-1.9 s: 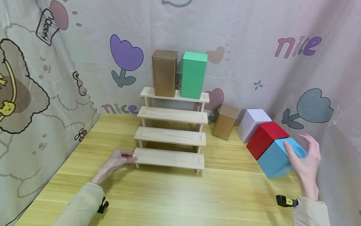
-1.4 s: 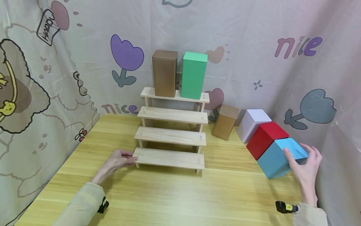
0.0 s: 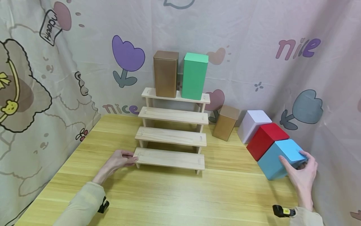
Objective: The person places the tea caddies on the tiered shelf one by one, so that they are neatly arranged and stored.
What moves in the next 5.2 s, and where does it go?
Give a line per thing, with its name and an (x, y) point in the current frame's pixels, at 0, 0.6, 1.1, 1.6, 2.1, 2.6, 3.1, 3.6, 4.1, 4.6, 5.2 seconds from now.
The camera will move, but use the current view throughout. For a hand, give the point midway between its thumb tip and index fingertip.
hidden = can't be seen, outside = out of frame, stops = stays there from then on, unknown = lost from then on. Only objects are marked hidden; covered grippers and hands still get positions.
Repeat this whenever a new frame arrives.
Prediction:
light blue tea caddy: (280, 159) (281, 156) (280, 153) (279, 147) (269, 134) (255, 118) (238, 110) (225, 106) (212, 104) (199, 103) (187, 102)
right hand: (293, 155) (294, 152) (294, 147) (294, 141) (282, 125) (266, 107) (246, 97) (233, 93) (218, 90) (203, 89) (189, 87)

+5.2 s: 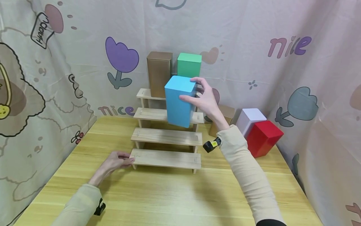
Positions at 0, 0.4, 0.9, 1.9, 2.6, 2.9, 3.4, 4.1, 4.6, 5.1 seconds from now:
light blue tea caddy: (180, 102) (172, 102) (165, 102) (158, 101) stops
right hand: (182, 87) (174, 87) (166, 87) (159, 86) stops

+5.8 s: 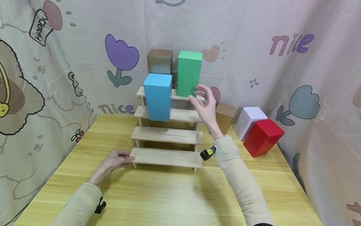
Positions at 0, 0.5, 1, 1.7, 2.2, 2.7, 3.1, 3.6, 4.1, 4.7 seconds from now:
right hand: (191, 90) (214, 97) (223, 108) (224, 114) (223, 115) (222, 119) (223, 120) (225, 119) (226, 119) (229, 112)

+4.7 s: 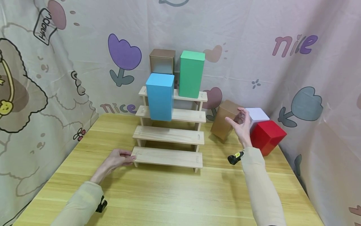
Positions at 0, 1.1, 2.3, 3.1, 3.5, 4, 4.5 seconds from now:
bronze tea caddy: (226, 120) (231, 109) (218, 100) (199, 102) (195, 102) (192, 102) (189, 101)
right hand: (231, 113) (240, 101) (226, 90) (204, 92) (200, 91) (196, 91) (194, 89)

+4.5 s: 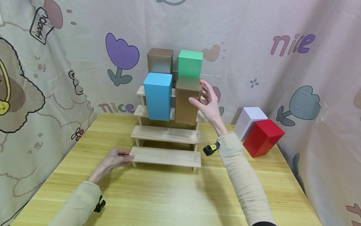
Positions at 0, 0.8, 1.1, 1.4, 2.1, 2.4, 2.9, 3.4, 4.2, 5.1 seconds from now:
right hand: (192, 89) (192, 88) (192, 87) (191, 87) (191, 88) (191, 88) (191, 88) (191, 88) (196, 93) (236, 116)

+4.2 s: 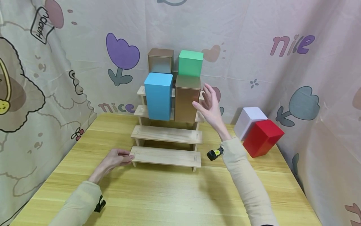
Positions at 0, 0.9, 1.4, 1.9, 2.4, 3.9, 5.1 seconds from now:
red tea caddy: (263, 138) (263, 138) (263, 138) (263, 138) (261, 138) (261, 139) (256, 133)
right hand: (196, 93) (237, 116) (260, 122) (268, 129) (268, 133) (268, 134) (265, 127)

